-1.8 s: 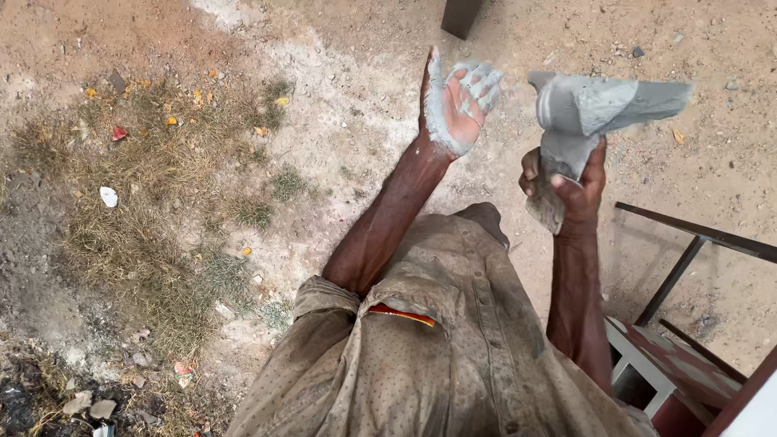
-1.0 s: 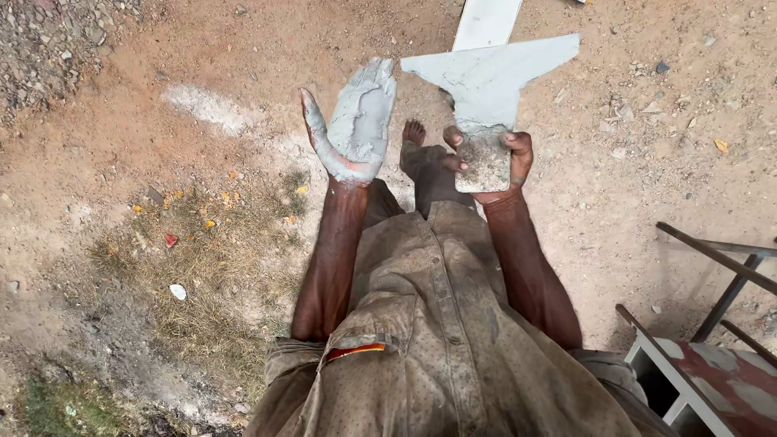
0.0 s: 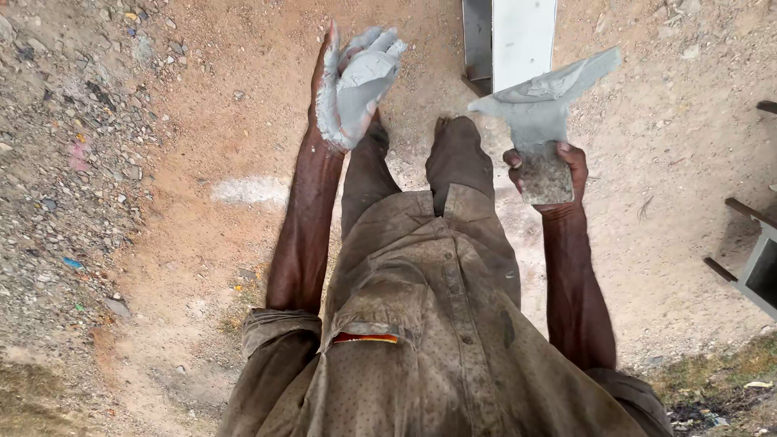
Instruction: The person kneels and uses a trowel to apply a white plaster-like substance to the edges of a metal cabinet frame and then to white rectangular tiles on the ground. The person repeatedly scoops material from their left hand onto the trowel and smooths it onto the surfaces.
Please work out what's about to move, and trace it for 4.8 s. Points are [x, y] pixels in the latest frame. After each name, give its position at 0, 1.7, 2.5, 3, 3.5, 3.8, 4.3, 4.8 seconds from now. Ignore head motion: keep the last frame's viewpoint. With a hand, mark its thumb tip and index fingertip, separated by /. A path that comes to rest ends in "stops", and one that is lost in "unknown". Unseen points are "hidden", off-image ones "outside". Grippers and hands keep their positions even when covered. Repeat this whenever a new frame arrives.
wide T-shaped metal putty trowel: [539, 119] [533, 64] [466, 119] [532, 44] [526, 56] [522, 84] [531, 135] [531, 151]
left hand: [332, 37]/[378, 28] [364, 97]/[389, 108] [455, 34]/[471, 45] [387, 75]/[401, 86] [374, 93]/[388, 103] [376, 98]/[390, 106] [379, 107]/[389, 118] [417, 106]/[436, 118]
right hand: [562, 148]/[534, 134] [528, 72]/[546, 45] [473, 148]/[476, 111] [527, 44]/[539, 34] [519, 61]/[538, 42] [515, 117]/[539, 74] [511, 166]/[537, 133] [516, 177]/[540, 143]

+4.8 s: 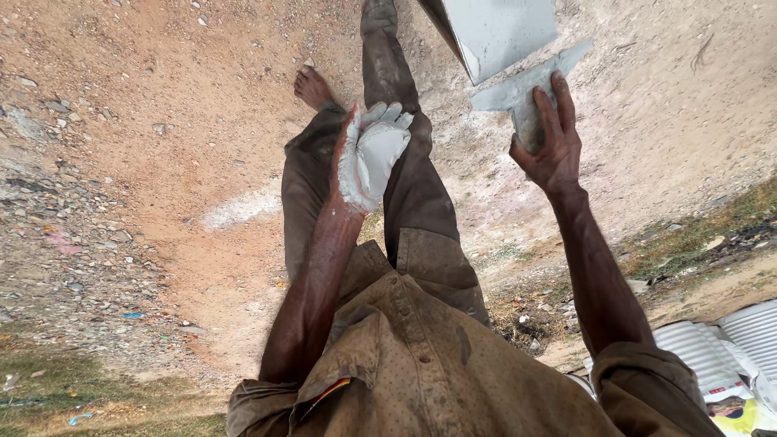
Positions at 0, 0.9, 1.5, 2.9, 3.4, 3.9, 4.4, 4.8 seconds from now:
wide T-shaped metal putty trowel: [528, 97] [448, 120] outside [424, 151] [399, 147] outside outside [504, 66]
left hand: [350, 110]/[385, 107] [268, 18]/outside [270, 153]/[305, 134] [353, 84]/[400, 58] outside [262, 112]/[304, 97] [266, 108]/[304, 94] [287, 115]/[322, 106]
right hand: [516, 134]/[539, 88] [451, 154]/[440, 88] outside [420, 198]/[430, 139] [424, 177]/[407, 112] outside outside [494, 113]/[514, 62]

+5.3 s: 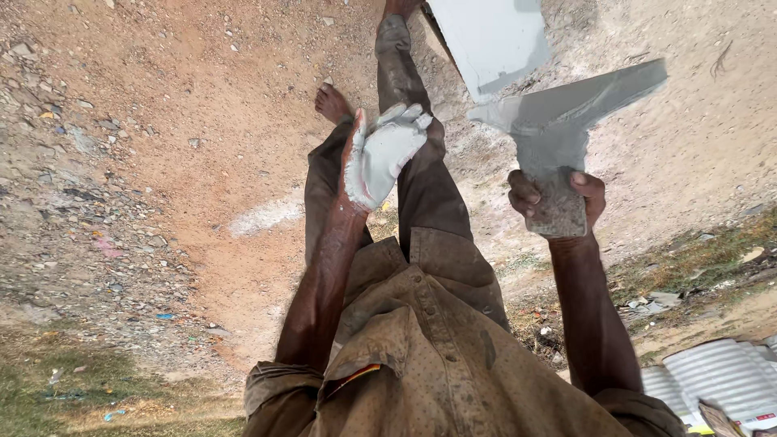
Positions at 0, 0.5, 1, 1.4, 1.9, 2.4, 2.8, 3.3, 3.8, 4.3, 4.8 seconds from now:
wide T-shaped metal putty trowel: [554, 136] [447, 141] outside outside [390, 132] outside [529, 103] [528, 144] [484, 108] outside outside
left hand: [355, 116]/[403, 108] [301, 94]/[367, 43] [247, 130]/[292, 89] [253, 131]/[295, 93] [282, 74]/[327, 33] [175, 71]/[250, 17] [203, 84]/[271, 49] outside [286, 52]/[270, 10] [347, 33]/[359, 16] [355, 37]/[373, 16]
right hand: [551, 188]/[540, 134] [463, 192]/[458, 129] outside outside [415, 170]/[405, 106] outside [509, 133]/[538, 96] [539, 182]/[513, 147] [456, 128]/[502, 110] [401, 15]/outside [399, 9]/outside

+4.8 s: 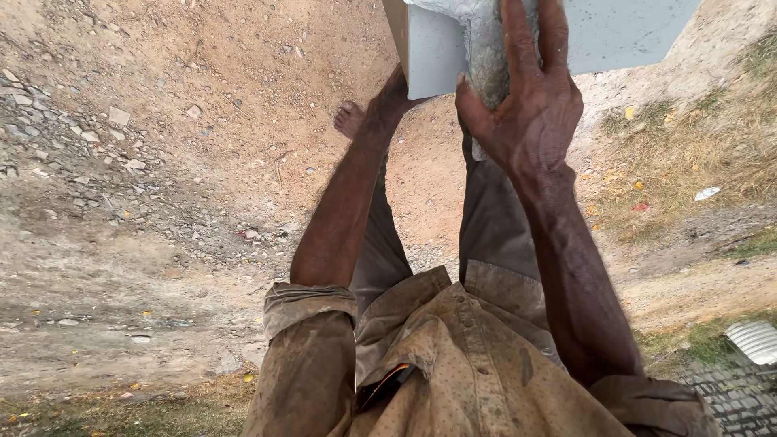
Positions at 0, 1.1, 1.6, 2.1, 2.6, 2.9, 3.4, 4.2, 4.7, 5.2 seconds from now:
wide T-shaped metal putty trowel: [484, 27] [490, 97] [570, 179] [513, 196] [598, 39] [591, 42] [578, 45] [557, 107] [586, 219] [491, 211]
left hand: [460, 84]/[457, 53] [436, 90]/[428, 60] [383, 146]/[447, 145] [430, 118]/[500, 80] [473, 118]/[445, 74] [476, 112]/[451, 62] [474, 112]/[457, 68] [456, 114]/[437, 74] [400, 170]/[479, 167] [282, 198]/[363, 138]
right hand: [477, 87]/[516, 7] [463, 156]/[496, 94] [583, 224]/[539, 179] [521, 243]/[532, 186] [575, 81]/[639, 10] [571, 76]/[631, 4] [555, 76]/[611, 16] [538, 164]/[574, 111] [599, 276]/[565, 214] [489, 244]/[495, 190]

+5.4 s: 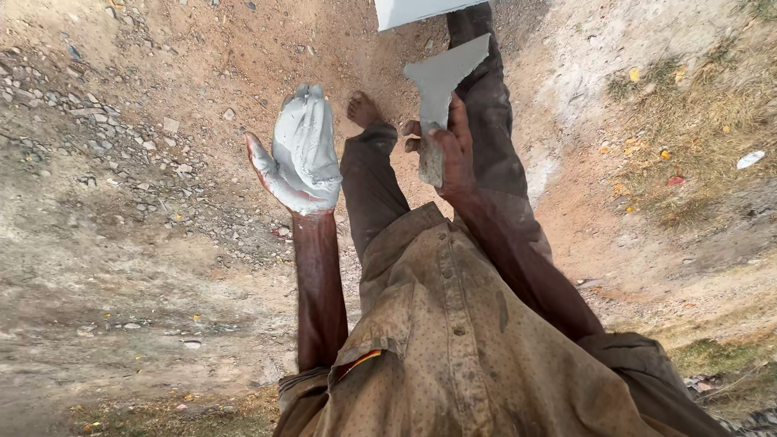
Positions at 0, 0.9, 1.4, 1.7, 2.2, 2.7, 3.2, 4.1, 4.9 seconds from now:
wide T-shaped metal putty trowel: [437, 97] [596, 28] [438, 131] [334, 214] [480, 298] outside outside hidden hidden
left hand: [242, 138]/[291, 92] [234, 181]/[281, 139] [180, 209]/[238, 142] [146, 233]/[225, 140] [419, 129]/[429, 53] outside outside unknown
right hand: [435, 133]/[441, 89] [600, 24]/outside [476, 163]/[444, 106] [389, 271]/[331, 181] [552, 301]/[461, 310] outside unknown

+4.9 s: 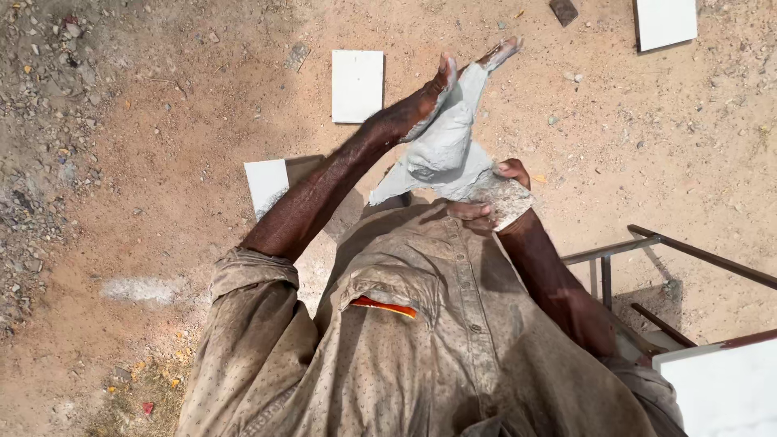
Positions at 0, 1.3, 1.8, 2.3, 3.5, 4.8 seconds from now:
wide T-shaped metal putty trowel: [455, 168] outside outside outside hidden hidden
left hand: [449, 72]/[455, 51] outside [195, 8]/outside outside outside [408, 4]/[389, 6]
right hand: [502, 167]/[450, 168] outside outside outside unknown

